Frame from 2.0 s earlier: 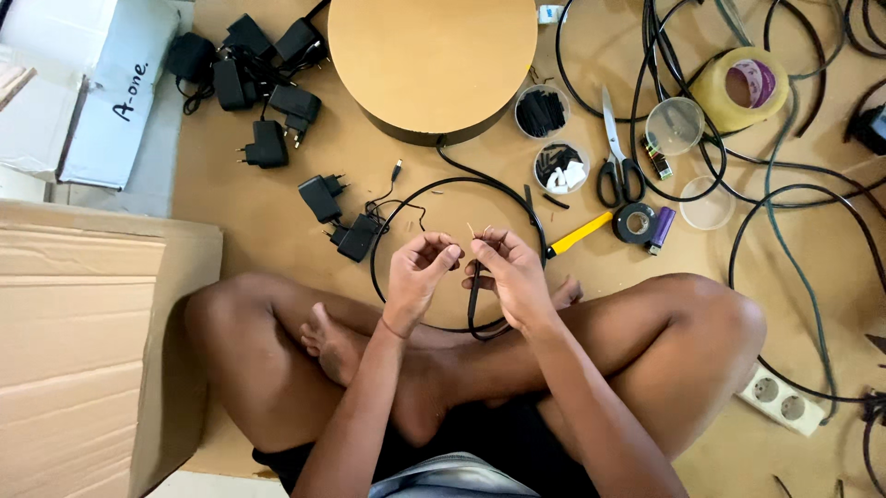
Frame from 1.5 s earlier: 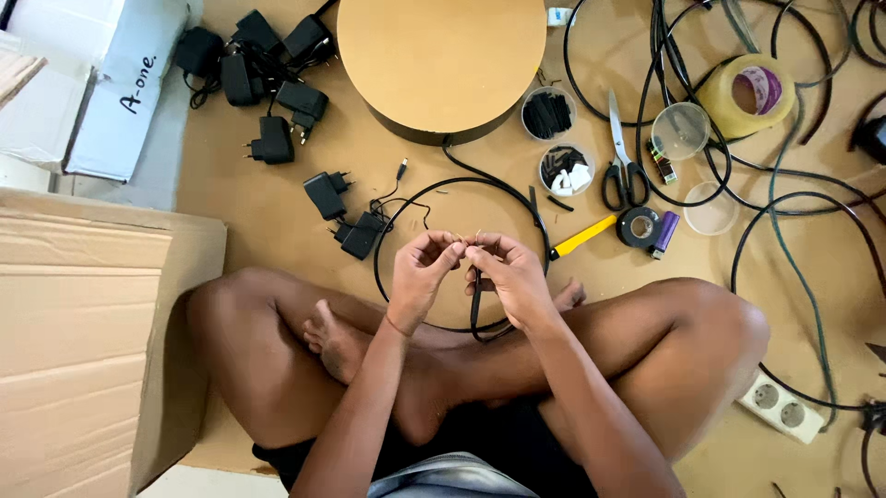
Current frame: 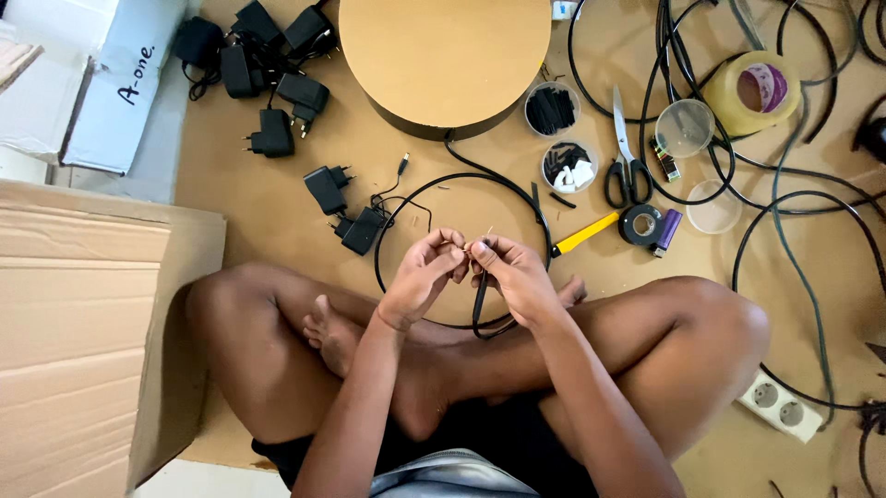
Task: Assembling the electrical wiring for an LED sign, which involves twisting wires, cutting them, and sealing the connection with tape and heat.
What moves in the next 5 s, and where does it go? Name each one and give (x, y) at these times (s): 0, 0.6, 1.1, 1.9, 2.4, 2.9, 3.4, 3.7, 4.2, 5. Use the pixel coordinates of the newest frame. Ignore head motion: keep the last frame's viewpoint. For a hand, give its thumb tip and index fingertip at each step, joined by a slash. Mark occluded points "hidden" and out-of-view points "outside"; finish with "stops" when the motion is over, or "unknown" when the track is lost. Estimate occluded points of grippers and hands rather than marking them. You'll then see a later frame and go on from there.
left hand: (463, 252)/(461, 241) (459, 251)/(459, 263) (479, 263)/(472, 258) (452, 245)/(470, 244) (462, 246)/(466, 242) (464, 245)/(467, 240) (465, 249)/(462, 245) (459, 248)/(467, 246) (466, 247)/(466, 242) (461, 244)/(463, 239)
right hand: (475, 242)/(470, 253) (471, 247)/(468, 260) (470, 242)/(467, 258) (476, 238)/(474, 244) (469, 242)/(468, 248) (471, 239)/(470, 241) (473, 237)/(468, 248) (477, 234)/(472, 244) (469, 236)/(468, 239) (465, 237)/(465, 234)

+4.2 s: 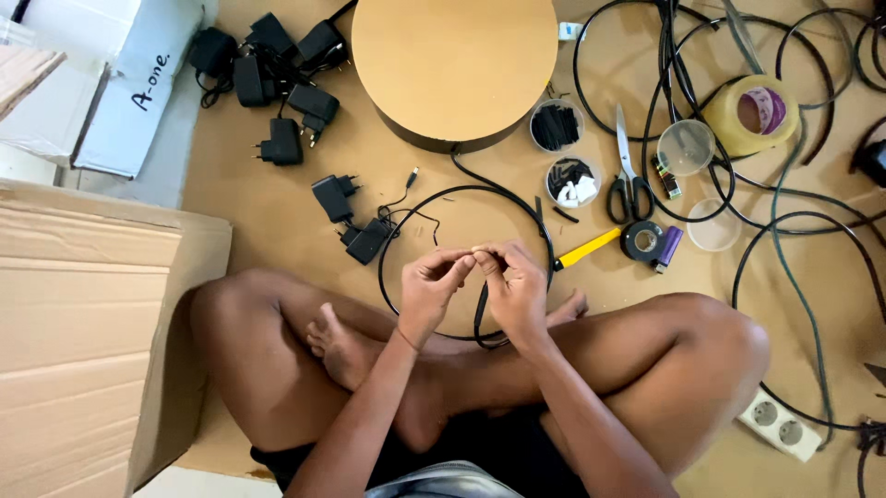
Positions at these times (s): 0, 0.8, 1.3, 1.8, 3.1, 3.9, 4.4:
black power cable with stripped wire ends: (482, 304) (477, 302) (451, 296) (451, 304) (455, 318) stops
left hand: (473, 259)/(472, 255) (467, 256)/(469, 251) (462, 250)/(462, 244) (469, 263)/(468, 263) (493, 280)/(492, 277) (478, 272)/(477, 275) (479, 275)/(475, 279)
right hand: (477, 249)/(476, 252) (473, 250)/(473, 247) (456, 260)/(464, 259) (497, 257)/(500, 246) (497, 277)/(508, 284) (485, 277)/(483, 276) (488, 277)/(486, 275)

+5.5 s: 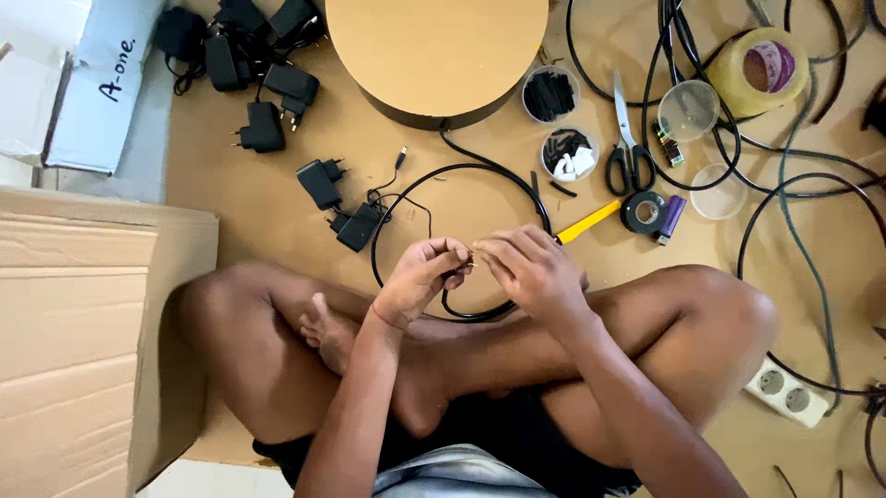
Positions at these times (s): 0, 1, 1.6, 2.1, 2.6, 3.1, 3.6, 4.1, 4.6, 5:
left hand: (468, 252)/(467, 256) (478, 263)/(476, 259) (467, 249)/(468, 250) (468, 256)/(464, 256) (482, 265)/(478, 261) (469, 248)/(467, 249) (473, 255)/(468, 258) (469, 250)/(468, 251) (467, 252)/(463, 254) (477, 260)/(477, 261)
right hand: (481, 254)/(476, 246) (485, 261)/(486, 270) (484, 249)/(476, 242) (480, 259)/(473, 256) (490, 265)/(489, 270) (482, 248)/(476, 243) (479, 255)/(483, 256) (494, 249)/(487, 228) (476, 251)/(476, 252) (488, 259)/(491, 270)

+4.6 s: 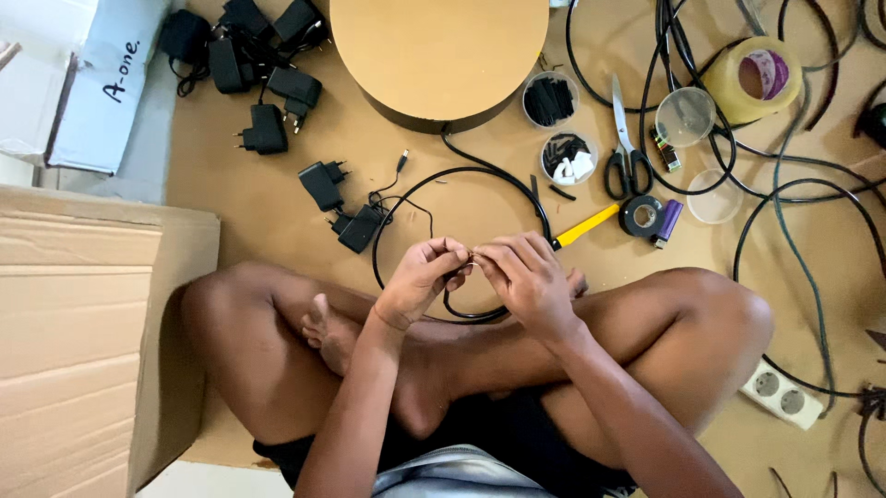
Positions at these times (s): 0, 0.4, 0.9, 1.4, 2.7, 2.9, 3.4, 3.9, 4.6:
left hand: (468, 254)/(464, 256) (478, 262)/(477, 263) (470, 255)/(467, 259) (476, 258)/(472, 261) (481, 262)/(481, 260) (477, 260)/(477, 258) (482, 263)/(480, 259) (487, 269)/(483, 263) (482, 262)/(479, 258)
right hand: (477, 253)/(478, 253) (489, 261)/(492, 271) (478, 255)/(477, 253) (485, 252)/(492, 261) (489, 251)/(497, 259) (509, 239)/(494, 253) (483, 261)/(485, 259) (494, 255)/(497, 274) (485, 258)/(491, 259)

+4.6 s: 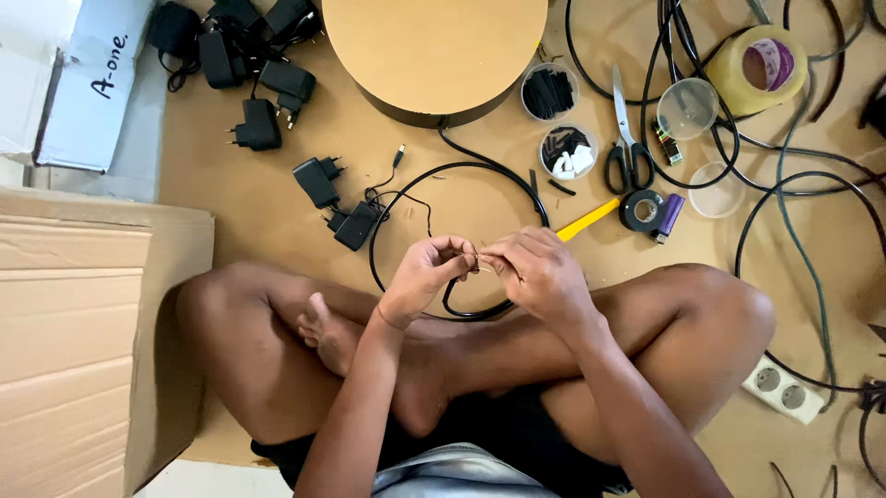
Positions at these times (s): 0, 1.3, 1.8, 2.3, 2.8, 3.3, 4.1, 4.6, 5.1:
black power cable with stripped wire ends: (447, 296) (447, 295) (450, 287) (457, 282) (461, 282) (485, 282) (489, 283) (483, 287) (483, 287)
left hand: (479, 258)/(476, 254) (478, 258)/(477, 254) (472, 242)/(470, 236) (474, 238)/(473, 227) (464, 235)/(461, 225) (466, 237)/(465, 226) (464, 238)/(465, 226) (464, 237)/(465, 228) (468, 242)/(460, 223)
right hand: (482, 255)/(488, 256) (484, 252)/(486, 257) (484, 258)/(487, 251) (482, 245)/(483, 238) (479, 243)/(477, 237) (511, 226)/(495, 220) (509, 229)/(503, 208) (500, 230)/(499, 226) (502, 233)/(501, 230)

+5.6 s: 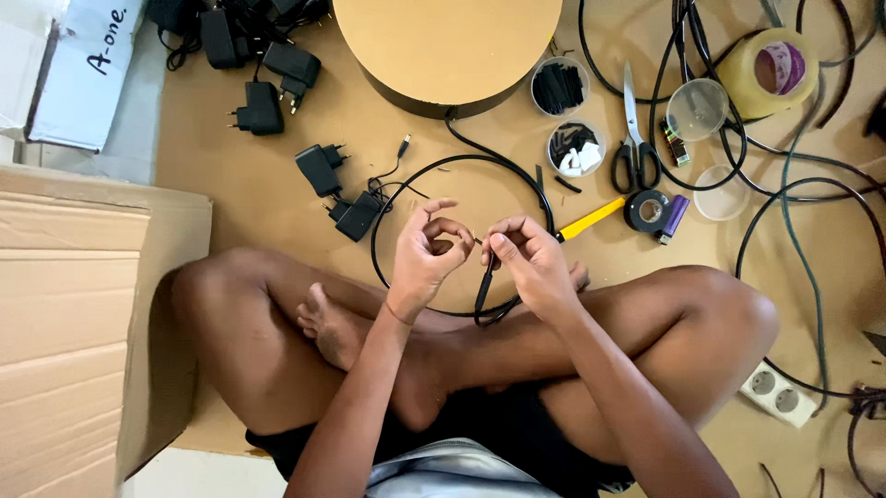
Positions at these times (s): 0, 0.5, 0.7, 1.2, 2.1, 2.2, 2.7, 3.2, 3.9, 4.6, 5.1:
left hand: (467, 247)/(455, 203) (472, 230)/(469, 219) (480, 233)/(477, 224) (477, 237)/(471, 213) (482, 239)/(480, 229) (483, 240)/(480, 231) (482, 241)/(480, 234) (484, 240)/(484, 234) (479, 239)/(480, 240) (486, 255)/(481, 262) (472, 251)/(475, 244)
right hand: (496, 236)/(494, 232) (492, 233)/(494, 224) (489, 241)/(487, 227) (489, 244)/(495, 217) (485, 244)/(489, 217) (484, 244)/(487, 218) (491, 234)/(489, 234) (496, 233)/(493, 234) (492, 239)/(489, 242) (501, 246)/(491, 253) (490, 250)/(488, 242)

